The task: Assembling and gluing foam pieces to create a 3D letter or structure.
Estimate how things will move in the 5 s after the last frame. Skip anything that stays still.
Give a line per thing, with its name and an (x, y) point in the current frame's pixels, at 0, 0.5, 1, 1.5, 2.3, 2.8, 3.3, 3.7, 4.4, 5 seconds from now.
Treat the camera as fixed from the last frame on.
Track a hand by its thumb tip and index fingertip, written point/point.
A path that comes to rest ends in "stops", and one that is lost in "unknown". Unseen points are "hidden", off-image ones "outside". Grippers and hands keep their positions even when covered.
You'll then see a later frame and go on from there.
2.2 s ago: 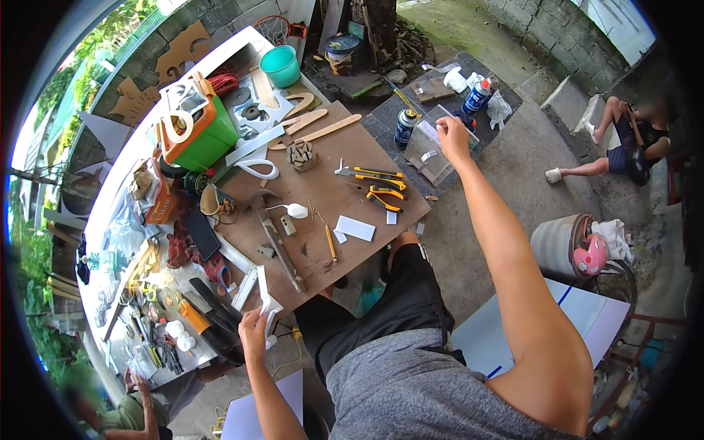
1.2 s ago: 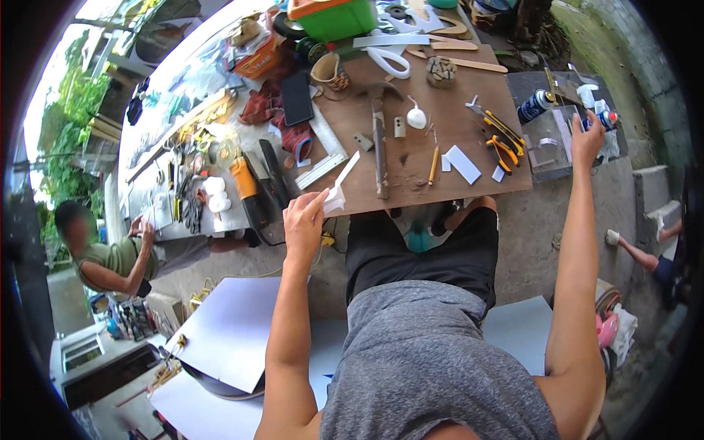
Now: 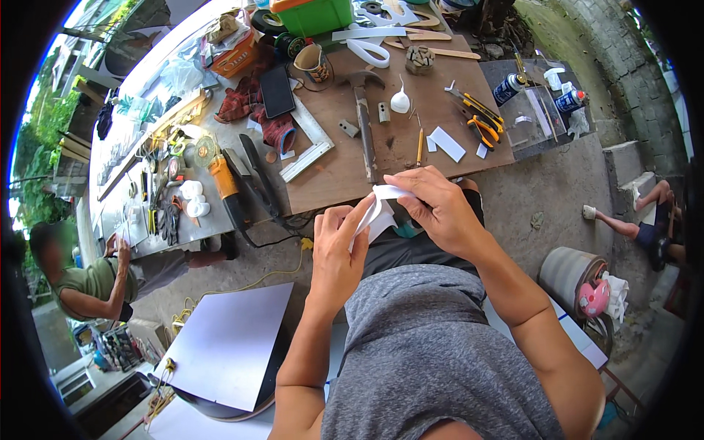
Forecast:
white foam J-shaped letter: (375, 220) (376, 221) (376, 219) (379, 219) (371, 266) (383, 278) (390, 281) (390, 286) (386, 264) (399, 273)
small white rectangular foam strip: (393, 192) (391, 198) (387, 198) (389, 198) (371, 222) (380, 227) (388, 231) (386, 236) (405, 255) (418, 273)
left hand: (365, 228)/(371, 197) (372, 229)/(370, 199) (369, 228)/(370, 200) (371, 227)/(371, 199) (377, 225)/(372, 215) (365, 221)/(386, 226) (388, 233)/(394, 227) (385, 242)/(390, 231) (411, 263)/(397, 255) (425, 288)/(408, 274)
right hand: (401, 199)/(392, 178) (402, 212)/(395, 190) (400, 215)/(394, 194) (402, 217)/(397, 192) (386, 242)/(383, 218) (400, 233)/(395, 219) (408, 235)/(400, 221) (406, 240)/(403, 224) (419, 272)/(406, 235) (432, 290)/(405, 245)

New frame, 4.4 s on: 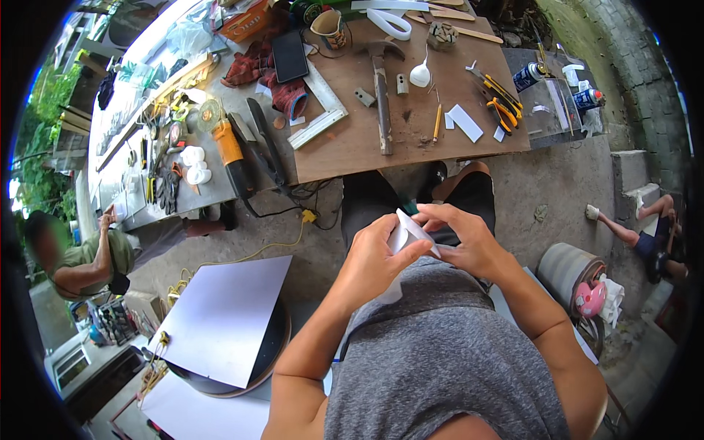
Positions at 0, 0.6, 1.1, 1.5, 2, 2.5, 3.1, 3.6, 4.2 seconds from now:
white foam J-shaped letter: (397, 240) (410, 250) (410, 250) (411, 247) (386, 278) (389, 270) (397, 269) (398, 270) (400, 276)
small white rectangular foam strip: (417, 232) (429, 252) (429, 252) (430, 248) (424, 248) (408, 222) (405, 218) (407, 219) (410, 229)
left hand: (424, 240)/(409, 231) (437, 268)/(418, 252) (437, 265)/(419, 248) (435, 262)/(417, 250) (431, 258)/(407, 254) (411, 229)/(415, 228) (399, 214)/(412, 215) (399, 214)/(414, 217) (405, 229)/(412, 228)
right hand: (430, 251)/(421, 211) (441, 271)/(418, 221) (441, 272)/(419, 222) (442, 274)/(423, 212) (436, 274)/(421, 197) (427, 246)/(429, 216) (429, 231)/(432, 216) (431, 230)/(433, 216) (431, 244)/(420, 217)

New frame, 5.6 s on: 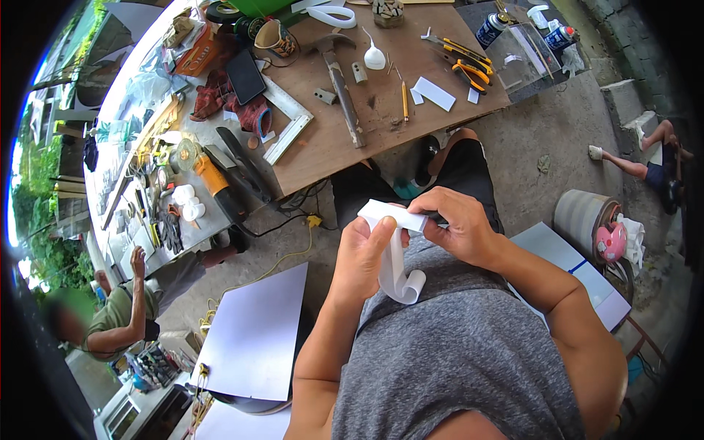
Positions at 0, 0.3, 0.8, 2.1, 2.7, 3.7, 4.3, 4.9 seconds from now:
white foam J-shaped letter: (395, 268) (393, 265) (394, 226) (398, 223) (401, 243) (414, 240) (395, 231) (395, 241)
small white rectangular foam strip: (393, 216) (397, 211) (404, 208) (411, 211) (392, 192) (394, 204) (404, 220) (407, 230)
left hand: (385, 218)/(400, 210) (399, 214)/(402, 211) (414, 219)/(395, 216) (424, 230)/(403, 231) (395, 198)/(395, 188) (388, 217)/(377, 190) (403, 243)/(391, 217) (409, 251)/(394, 225)
right hand: (420, 222)/(416, 207) (426, 221)/(416, 192) (420, 205)/(404, 179) (418, 192)/(400, 180) (404, 212)/(401, 187) (408, 214)/(404, 193) (420, 237)/(409, 205) (426, 245)/(412, 213)

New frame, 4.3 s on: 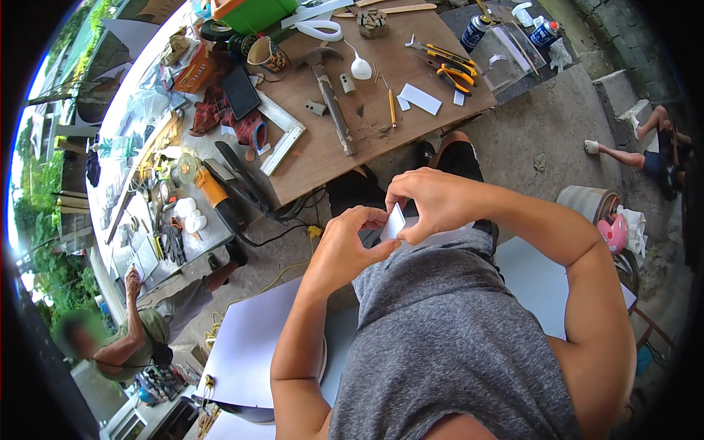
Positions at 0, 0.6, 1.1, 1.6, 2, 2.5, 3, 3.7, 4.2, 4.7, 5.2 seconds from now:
white foam J-shaped letter: (387, 233) (387, 242) (385, 239) (406, 204) (403, 182) (402, 167) (329, 146) (314, 124) (306, 116) (273, 117) (291, 80)
small white rectangular foam strip: (395, 222) (398, 231) (395, 227) (363, 218) (366, 204) (369, 190) (304, 184) (299, 160) (295, 158) (260, 161) (260, 131)
white glue bottle with long nozzle: (361, 68) (361, 68) (361, 68) (361, 68) (361, 68) (361, 68) (361, 68) (373, 63) (370, 65) (400, 64) (407, 42)
left hand: (395, 244)/(383, 220) (401, 252)/(386, 227) (395, 246)/(381, 223) (368, 223)/(366, 210) (371, 206)/(366, 197) (373, 191)/(370, 185) (304, 188)/(310, 173) (297, 162)/(299, 153) (290, 160)/(296, 151) (259, 164)/(264, 150) (258, 133)/(263, 123)
right hand: (411, 237)/(400, 208) (417, 244)/(403, 215) (412, 243)/(398, 211) (445, 190)/(442, 139) (424, 193)/(418, 157) (442, 151)/(420, 132) (395, 75)/(402, 52) (382, 71)/(382, 56) (374, 70)/(376, 59) (419, 68)/(412, 46) (461, 70)/(420, 19)

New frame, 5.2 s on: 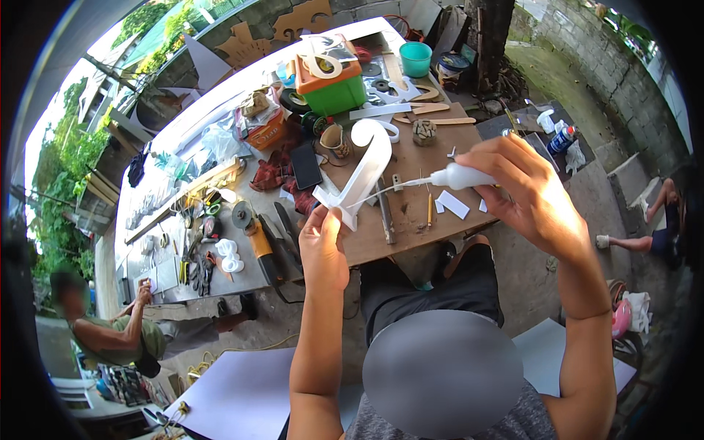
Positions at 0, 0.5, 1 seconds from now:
white glue bottle with long nozzle: (462, 177) (435, 179) (429, 183)
right hand: (487, 190)/(469, 158) (464, 192)/(445, 164) (460, 198)/(441, 169)

